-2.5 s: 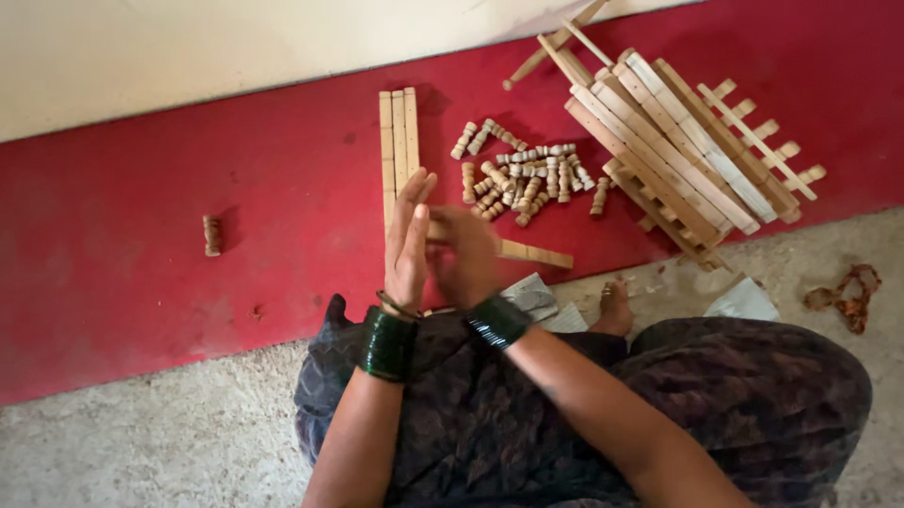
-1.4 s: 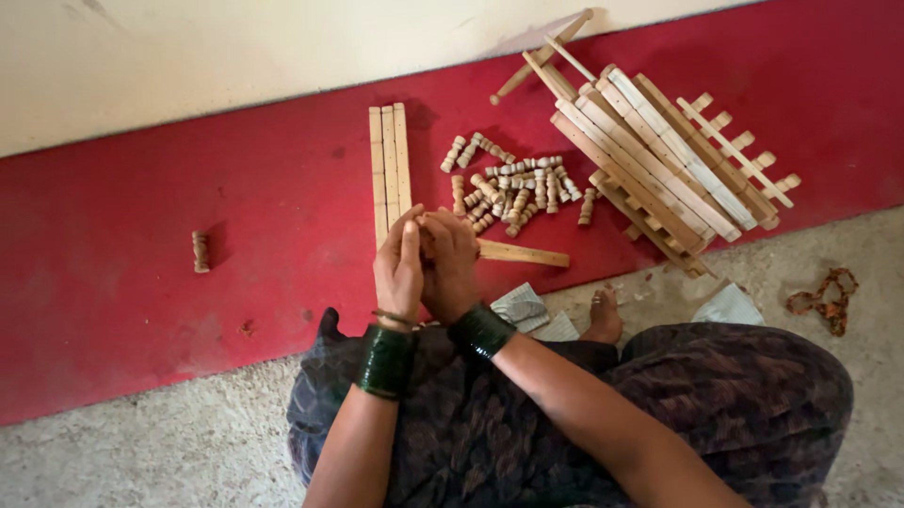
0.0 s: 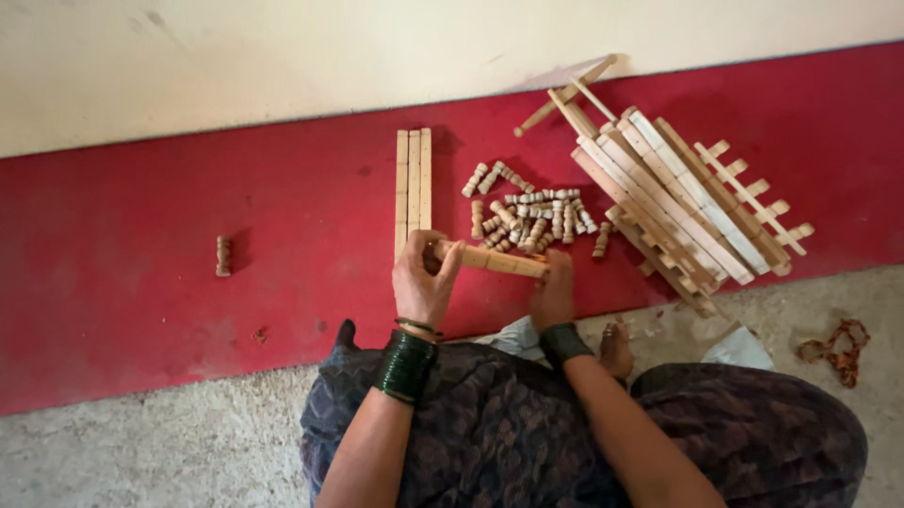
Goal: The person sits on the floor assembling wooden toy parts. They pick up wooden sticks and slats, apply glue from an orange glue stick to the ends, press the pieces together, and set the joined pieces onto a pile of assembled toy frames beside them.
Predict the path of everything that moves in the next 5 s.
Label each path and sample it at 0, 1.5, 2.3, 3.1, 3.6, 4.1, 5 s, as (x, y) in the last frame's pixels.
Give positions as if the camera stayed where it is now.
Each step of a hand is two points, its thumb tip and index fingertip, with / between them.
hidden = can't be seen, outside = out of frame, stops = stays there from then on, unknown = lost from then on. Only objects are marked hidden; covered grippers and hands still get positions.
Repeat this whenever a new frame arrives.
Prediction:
wooden slat with cross marks: (490, 260) (512, 260) (521, 259) (532, 260) (508, 260) (494, 269) (547, 185)
orange patterned rag: (542, 268) (504, 229) (560, 253) (501, 257) (532, 276) (496, 291) (616, 246)
left hand: (461, 244)/(446, 242) (463, 251)/(465, 232) (476, 254)/(479, 237) (479, 254)/(481, 238) (480, 256)/(482, 237) (476, 276)/(481, 248) (451, 245)/(429, 220)
right hand: (539, 277)/(544, 242) (483, 275)/(476, 237) (595, 260)/(579, 246) (520, 273)/(509, 237) (545, 254)/(531, 247) (501, 284)/(498, 253) (619, 254)/(620, 246)

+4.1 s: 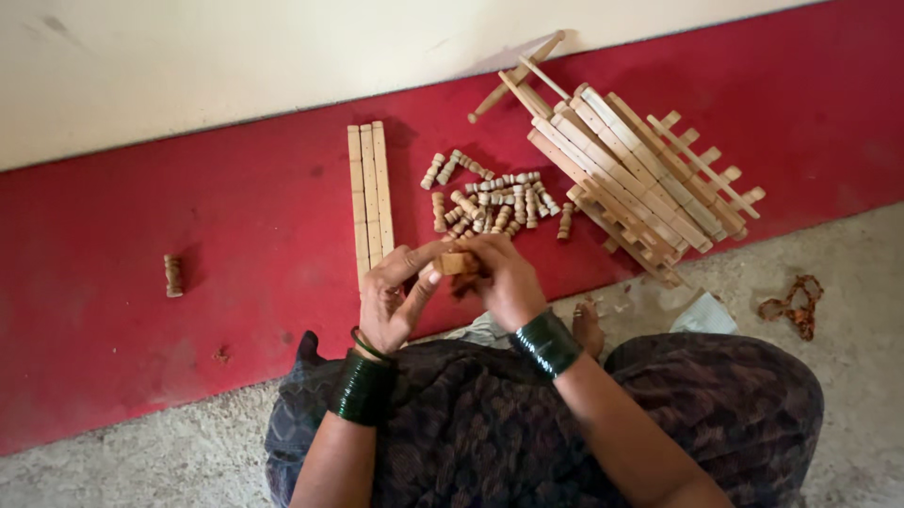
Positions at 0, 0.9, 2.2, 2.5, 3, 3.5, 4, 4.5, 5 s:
wooden slat with cross marks: (458, 262) (506, 171) (619, 158) (624, 165) stops
wooden slat with cross marks: (359, 210) (359, 210) (359, 210) (359, 210) (359, 210) (368, 209) (426, 159) (548, 206) (544, 229)
orange patterned rag: (465, 282) (582, 225) (702, 205) (709, 200) (709, 198) (707, 198) (602, 227) (539, 191) (622, 133)
left hand: (440, 272)/(442, 242) (418, 239)/(392, 216) (400, 278)/(362, 261) (408, 274)/(377, 263) (416, 275)/(382, 256) (419, 262)/(390, 254) (478, 250)/(455, 219) (503, 286)/(509, 235) (510, 259)/(499, 222)
right hand: (469, 274)/(463, 244) (586, 232)/(586, 224) (709, 204)/(710, 200) (713, 200)/(719, 198) (715, 199)/(725, 202) (708, 199)/(717, 198) (591, 230)/(591, 210) (533, 192)/(542, 177) (600, 131)/(615, 125)

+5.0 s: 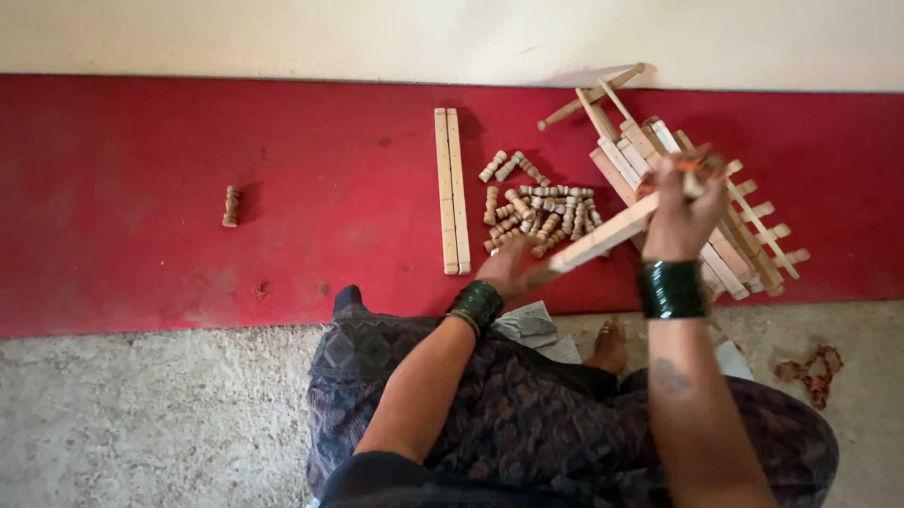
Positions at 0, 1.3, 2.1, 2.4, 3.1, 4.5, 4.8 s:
wooden slat with cross marks: (621, 227) (474, 253) (471, 260) (501, 254) (505, 264) (503, 253) (501, 250)
orange patterned rag: (686, 168) hidden hidden (548, 281) (552, 293) (552, 297) (509, 272)
left hand: (542, 267)/(539, 230) (438, 212)/(434, 181) (399, 181)/(422, 183) (447, 197)/(463, 191) (455, 232)/(462, 201) (455, 192)/(446, 195) (464, 197)/(451, 206)
right hand: (666, 161)/(681, 159) (495, 281)/(509, 257) (516, 294)/(516, 263) (541, 271)/(547, 243) (549, 284)/(547, 261) (551, 286)/(553, 264) (503, 267)/(508, 241)

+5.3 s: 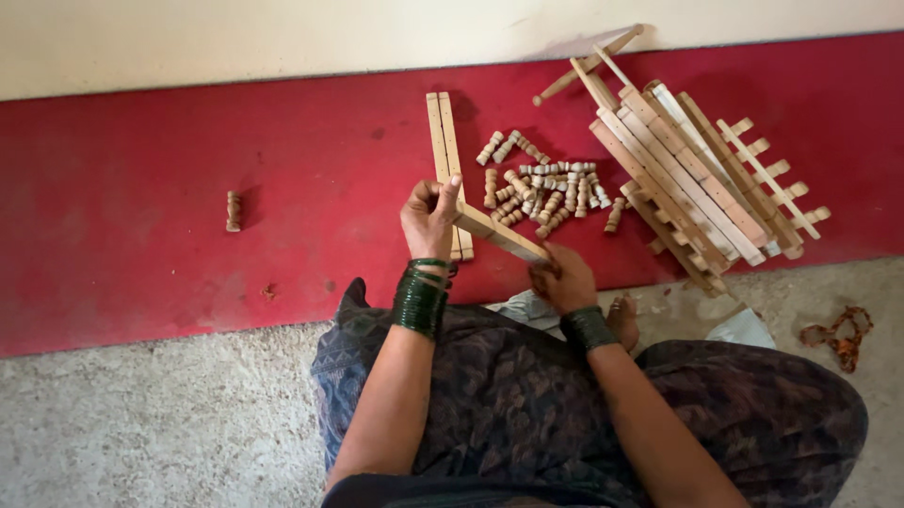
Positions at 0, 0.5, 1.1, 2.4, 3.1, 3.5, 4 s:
wooden slat with cross marks: (497, 234) (509, 231) (504, 210) (501, 236) (494, 238) (476, 232) (656, 143)
orange patterned rag: (542, 272) (549, 271) (518, 189) (547, 279) (546, 281) (546, 280) (719, 215)
left hand: (455, 180)/(450, 198) (476, 189)/(474, 189) (483, 193)/(481, 187) (463, 204)/(469, 187) (440, 200)/(442, 181) (404, 189)/(401, 168) (446, 217)/(437, 190)
right hand: (537, 265)/(543, 237) (545, 259)/(551, 237) (526, 189)/(537, 176) (535, 275)/(541, 253) (542, 278)/(547, 254) (547, 277)/(550, 258) (709, 211)/(731, 191)

